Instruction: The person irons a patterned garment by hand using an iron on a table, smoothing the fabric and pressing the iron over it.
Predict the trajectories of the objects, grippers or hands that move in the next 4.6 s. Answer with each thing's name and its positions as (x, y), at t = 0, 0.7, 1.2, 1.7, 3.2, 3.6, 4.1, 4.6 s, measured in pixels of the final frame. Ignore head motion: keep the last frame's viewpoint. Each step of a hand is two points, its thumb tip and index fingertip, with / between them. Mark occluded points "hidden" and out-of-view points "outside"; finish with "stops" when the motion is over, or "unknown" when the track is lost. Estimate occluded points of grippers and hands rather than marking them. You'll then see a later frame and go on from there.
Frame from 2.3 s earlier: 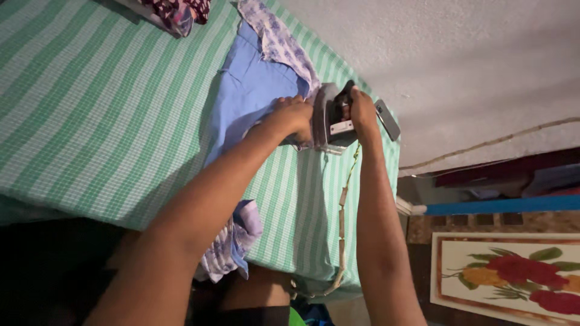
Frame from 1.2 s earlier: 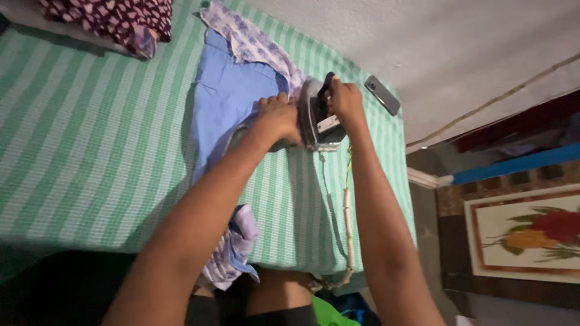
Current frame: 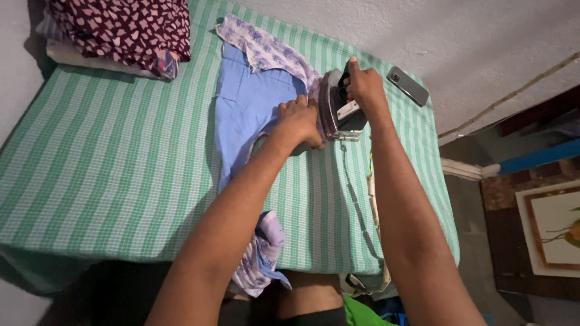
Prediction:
metal iron with black handle: (343, 105) (344, 101) (344, 100) (343, 115) (336, 95) (338, 108) (338, 110) (338, 93)
lilac patterned blouse with blue lining: (258, 88) (257, 86) (257, 86) (257, 90) (253, 94) (252, 98) stops
left hand: (319, 148)/(311, 105) (320, 148)/(310, 108) (319, 148)/(310, 104) (314, 147)/(309, 107) (314, 146)/(305, 110) (311, 142)/(306, 109) (311, 139)/(304, 103) (313, 145)/(305, 108)
right hand: (353, 57)/(349, 84) (355, 53)/(347, 79) (354, 52)/(347, 80) (355, 68)/(349, 94) (346, 48)/(344, 72) (345, 65)/(345, 90) (344, 67)/(344, 93) (347, 48)/(346, 72)

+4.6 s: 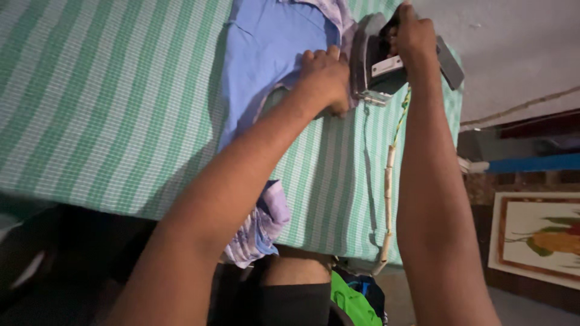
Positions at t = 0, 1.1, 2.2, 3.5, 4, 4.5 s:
metal iron with black handle: (378, 59) (383, 84) (382, 62) (377, 73) stops
lilac patterned blouse with blue lining: (274, 38) (290, 30) (280, 38) (302, 56) (301, 53) (305, 48)
left hand: (337, 115)/(338, 69) (342, 112)/(347, 59) (342, 120)/(341, 83) outside outside outside
right hand: (408, 2)/(396, 34) (409, 31)/(392, 62) (408, 3)/(394, 37) (404, 17)/(390, 50) stops

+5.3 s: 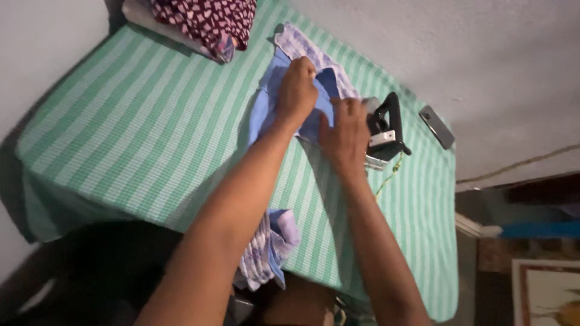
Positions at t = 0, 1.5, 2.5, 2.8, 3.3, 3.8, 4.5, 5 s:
metal iron with black handle: (382, 133) (382, 133) (387, 142) (415, 167) (421, 169) stops
lilac patterned blouse with blue lining: (317, 98) (331, 113) (301, 101) (315, 108) (320, 107) (342, 153) (336, 172) (333, 172)
left hand: (308, 77)/(310, 72) (338, 92)/(339, 78) (361, 121)/(365, 105) (379, 169)/(377, 151) (378, 154)/(380, 155) (391, 229)/(394, 224) (339, 106)/(328, 94) (322, 103)/(312, 83)
right hand: (332, 111)/(340, 98) (348, 134)/(351, 125) (398, 132)/(397, 140) (425, 158)/(432, 161) (438, 148)/(447, 162) (436, 149)/(447, 163) stops

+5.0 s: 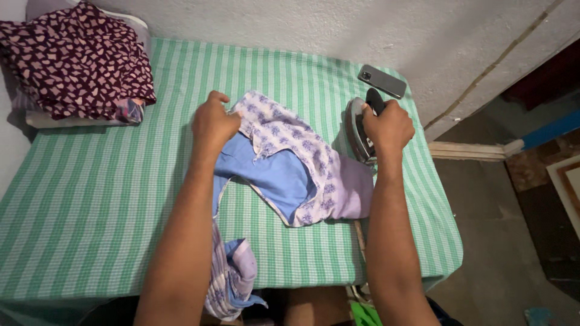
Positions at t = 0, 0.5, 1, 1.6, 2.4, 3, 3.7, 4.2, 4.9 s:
metal iron with black handle: (362, 129) (362, 130) (363, 129) (361, 129) (361, 130) (358, 133) (321, 148) (297, 147) (291, 148)
left hand: (239, 113)/(222, 99) (268, 106)/(245, 117) (262, 103)/(251, 116) (251, 105)/(245, 122) (243, 115)/(257, 92) (244, 100)/(238, 84) (238, 113)/(248, 96) (237, 113)/(248, 98) (240, 113)/(243, 90)
right hand: (364, 106)/(384, 112) (367, 100)/(383, 111) (365, 100)/(382, 107) (366, 100)/(381, 107) (367, 100)/(383, 105) (366, 103)/(369, 111) (321, 119)/(327, 125) (297, 121)/(302, 130) (285, 117)/(299, 131)

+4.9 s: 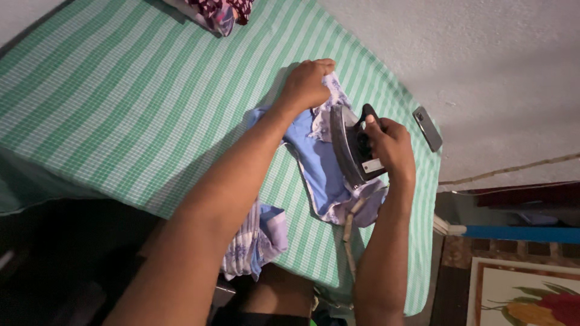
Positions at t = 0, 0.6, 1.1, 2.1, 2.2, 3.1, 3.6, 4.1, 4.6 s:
metal iron with black handle: (357, 147) (354, 140) (350, 136) (355, 135) (356, 131) (355, 130) (354, 148) (387, 171) (380, 175)
left hand: (318, 87)/(333, 68) (327, 92)/(335, 82) (320, 89)/(335, 73) (320, 91)/(335, 74) (319, 91)/(335, 73) (321, 93)/(334, 75) (322, 91)/(337, 70) (322, 94)/(335, 74) (326, 96)/(336, 74)
right hand: (369, 116)/(368, 135) (368, 106)/(368, 129) (362, 103)/(366, 123) (364, 104)/(365, 121) (367, 101)/(368, 120) (371, 98)/(373, 117) (362, 120)/(361, 136) (399, 144)/(395, 162) (387, 152)/(387, 168)

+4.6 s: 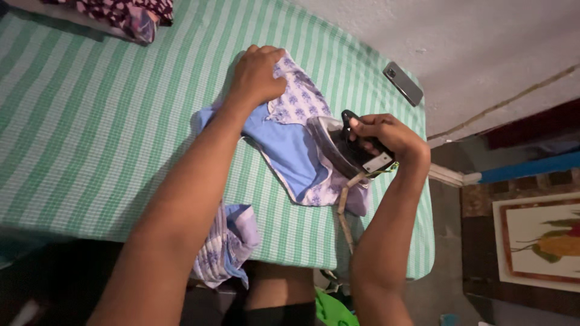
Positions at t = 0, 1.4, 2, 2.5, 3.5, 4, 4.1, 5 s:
metal iron with black handle: (351, 148) (394, 153) stops
lilac patterned blouse with blue lining: (292, 142) (254, 96) (261, 87) (265, 80) (258, 98) (264, 96) stops
left hand: (278, 78)/(283, 52) (247, 71)/(238, 49) (228, 55)/(237, 1) outside (231, 258)/(199, 217) (279, 282)/(249, 248) (269, 283)/(244, 253) (254, 220)/(245, 185)
right hand: (352, 121)/(357, 139) (401, 101)/(426, 102) (356, 86)/(355, 91) (375, 82)/(377, 86) (301, 104)/(323, 87) (302, 104)/(325, 87) (302, 104)/(325, 88) (291, 107)/(297, 89)

